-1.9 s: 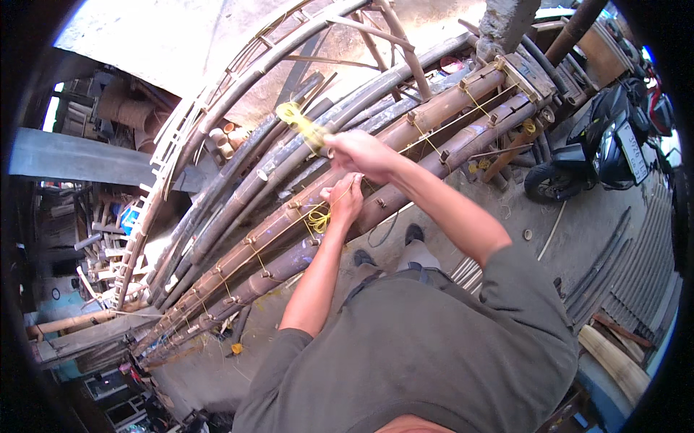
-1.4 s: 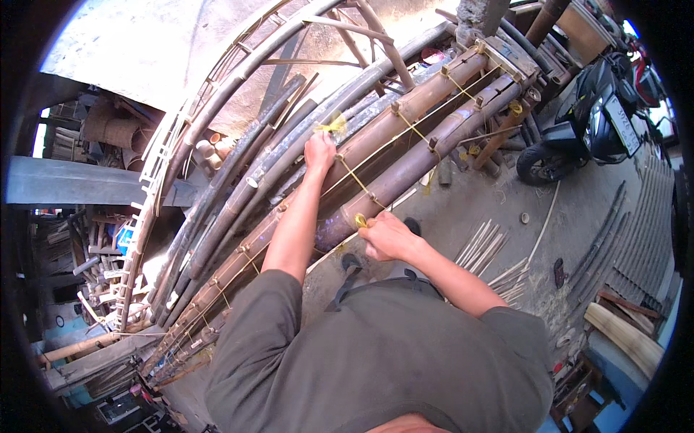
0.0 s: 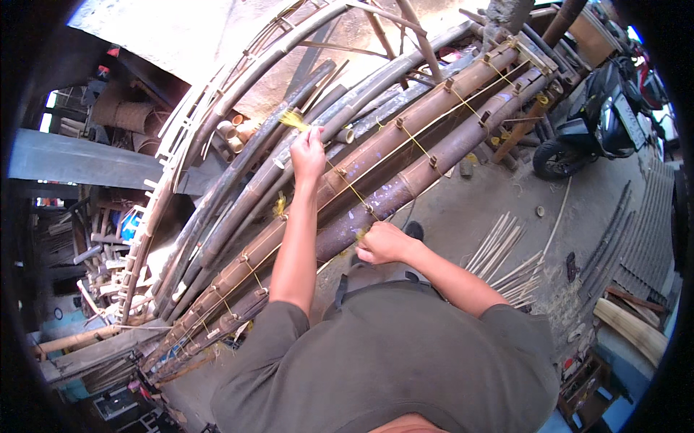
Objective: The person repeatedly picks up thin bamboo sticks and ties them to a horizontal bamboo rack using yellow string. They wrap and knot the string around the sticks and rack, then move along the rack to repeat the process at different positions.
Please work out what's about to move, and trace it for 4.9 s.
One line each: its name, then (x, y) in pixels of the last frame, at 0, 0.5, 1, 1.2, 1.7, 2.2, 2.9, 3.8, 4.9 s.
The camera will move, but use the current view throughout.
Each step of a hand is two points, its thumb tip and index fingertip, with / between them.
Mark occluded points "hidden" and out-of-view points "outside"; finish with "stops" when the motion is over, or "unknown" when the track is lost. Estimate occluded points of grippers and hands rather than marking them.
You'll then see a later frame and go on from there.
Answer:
yellow string bundle: hidden (357, 258) (276, 283) (313, 300) hidden hidden hidden hidden hidden
yellow string bundle: hidden hidden (248, 291) (240, 274) hidden hidden hidden hidden hidden
yellow string bundle: hidden hidden hidden hidden hidden (226, 259) (368, 289) hidden hidden
yellow string bundle: hidden hidden hidden hidden hidden (211, 277) (238, 209) hidden hidden
left hand: (316, 129)/(325, 131) (305, 233)/(299, 221) (296, 224)/(301, 227) (284, 211)/(293, 215) (251, 213)/(251, 207) (261, 259)/(266, 256) (243, 220)/(246, 220) (230, 289)/(236, 284) (214, 313)/(211, 307)
right hand: (360, 252)/(371, 248) (328, 232)/(324, 241) (275, 271)/(292, 274) (304, 286)/(317, 288) (279, 304)/(278, 302) (222, 249)/(235, 253) (356, 292)/(347, 302) (185, 284)/(197, 293) (185, 328)/(188, 329)

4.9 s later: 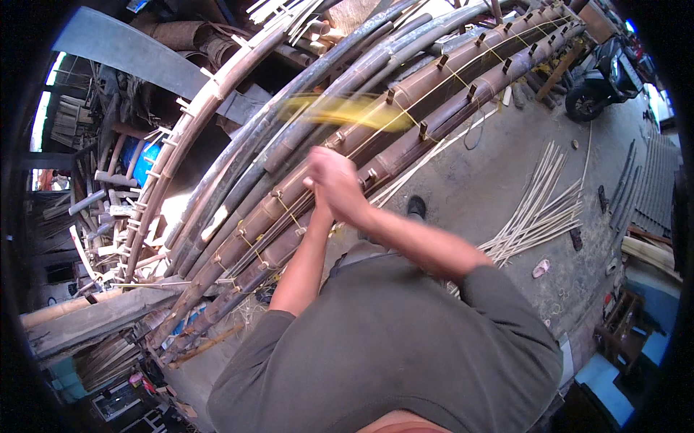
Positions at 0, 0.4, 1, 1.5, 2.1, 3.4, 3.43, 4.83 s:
yellow string bundle: (347, 111) (350, 182) hidden hidden hidden hidden hidden hidden
yellow string bundle: hidden hidden hidden (196, 198) (301, 254) hidden hidden hidden
yellow string bundle: hidden hidden hidden (241, 257) (249, 242) hidden hidden hidden
yellow string bundle: hidden hidden hidden hidden hidden (252, 274) (270, 294) hidden
left hand: (343, 169)/(336, 161) (338, 165)/(339, 168) (310, 122)/(310, 125) (299, 211)/(296, 200) (281, 196)/(289, 196) (259, 245)/(263, 240) (259, 244)/(263, 240) (235, 269)/(239, 267)
right hand: (325, 158)/(320, 170) (324, 181)/(339, 176) (357, 229)/(356, 222) (256, 206)/(262, 207) (302, 265)/(314, 264) (230, 262)/(246, 268) (246, 280)/(264, 282) (178, 290)/(197, 302)

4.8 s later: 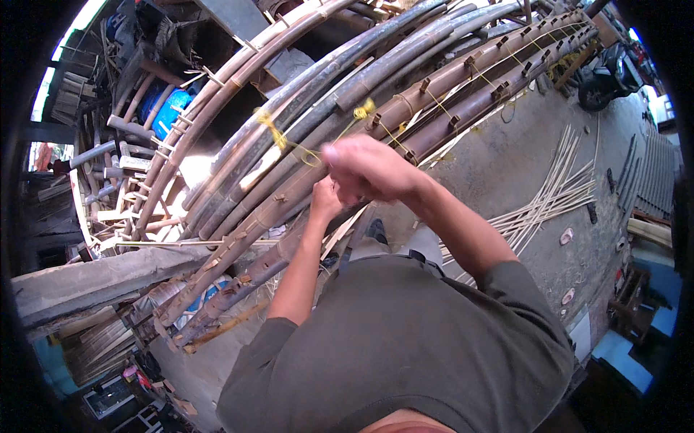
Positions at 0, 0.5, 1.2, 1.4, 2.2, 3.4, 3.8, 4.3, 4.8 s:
thin bamboo strip: hidden hidden hidden hidden (527, 228) (630, 110) (607, 49) (532, 39) (517, 25)
yellow string bundle: (273, 130) (324, 107) (373, 224) (437, 191) hidden hidden hidden hidden hidden
left hand: (344, 177)/(344, 179) (346, 174)/(347, 175) (326, 127)/(311, 128) (401, 85)/(388, 76) (510, 242)/(512, 232) (593, 128)/(590, 133) (570, 89)/(566, 93) (490, 62)/(482, 75) (488, 52)/(484, 64)
right hand: (323, 150)/(338, 182) (326, 167)/(341, 180) (413, 200)/(409, 212) (450, 211)/(448, 217) (518, 237)/(516, 239) (623, 115)/(620, 111) (607, 61)/(604, 67) (594, 81)/(590, 85) (594, 68)/(598, 66)

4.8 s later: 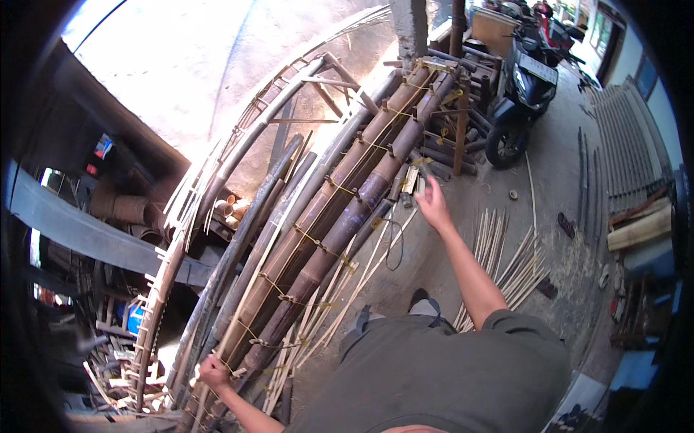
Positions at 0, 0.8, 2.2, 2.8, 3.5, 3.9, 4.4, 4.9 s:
thin bamboo strip: (284, 229) (263, 328) (278, 280) (332, 188) (388, 130) (376, 135) stops
left hand: (210, 359)/(215, 366) (180, 406)/(192, 424) (193, 399)/(194, 398) (312, 180)/(310, 175) (400, 105)/(397, 111) (396, 107)/(395, 113) (406, 105)/(404, 107) (409, 109)/(403, 108)
right hand: (412, 196)/(424, 179) (392, 178)/(402, 171) (323, 200)/(339, 191) (364, 186)/(365, 185) (428, 79)/(425, 81) (417, 66)/(416, 65) (432, 114)/(430, 118) (394, 85)/(393, 92)

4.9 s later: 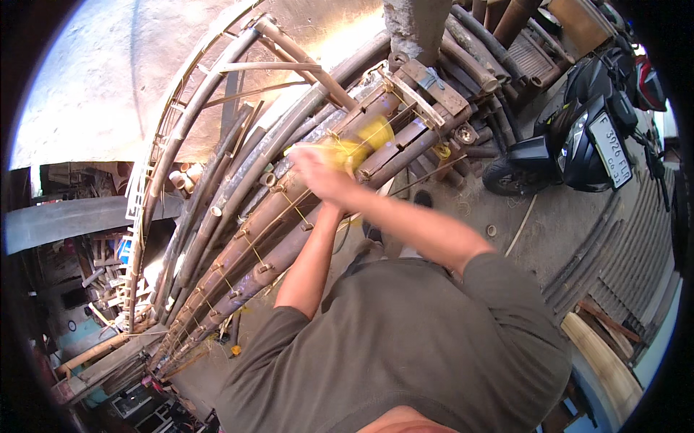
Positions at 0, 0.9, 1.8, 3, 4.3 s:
thin bamboo strip: (271, 227) (280, 234) (296, 211) hidden hidden
yellow string bundle: (363, 139) (335, 226) hidden hidden hidden
left hand: (345, 168)/(336, 163) (345, 164)/(346, 164) (401, 123)/(392, 119) (318, 96)/(312, 93) (264, 160)/(268, 161)
right hand: (306, 157)/(306, 163) (342, 196)/(358, 200) (432, 124)/(423, 120) (389, 196)/(389, 189) (314, 264)/(317, 257)

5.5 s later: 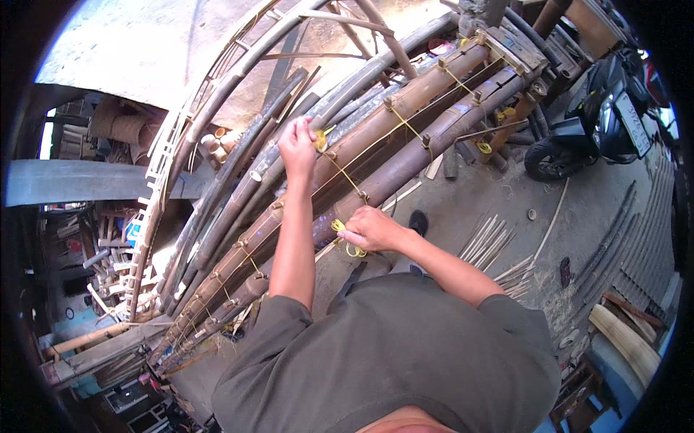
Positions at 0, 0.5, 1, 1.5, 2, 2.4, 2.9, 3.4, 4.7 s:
yellow string bundle: hidden hidden (219, 250) (234, 165) hidden hidden hidden hidden hidden
yellow string bundle: hidden hidden (249, 199) (304, 291) hidden hidden hidden hidden hidden
yellow string bundle: hidden hidden hidden hidden hidden (217, 256) (261, 306) hidden hidden
yellow string bundle: hidden hidden hidden hidden hidden (258, 216) (238, 199) (209, 249) hidden
left hand: (305, 126)/(313, 128) (279, 194)/(279, 192) (290, 212)/(294, 209) (262, 166)/(267, 166) (262, 249)/(262, 243) (256, 245)/(260, 242) (224, 208)/(231, 207) (222, 271)/(223, 264) (198, 268)/(201, 262)
right hand: (345, 237)/(357, 237) (329, 239)/(316, 250) (250, 206)/(265, 213) (309, 276)/(320, 273) (279, 263)/(271, 266) (217, 238)/(230, 243) (268, 303)/(280, 300) (252, 298)/(247, 296) (230, 336)/(230, 330)

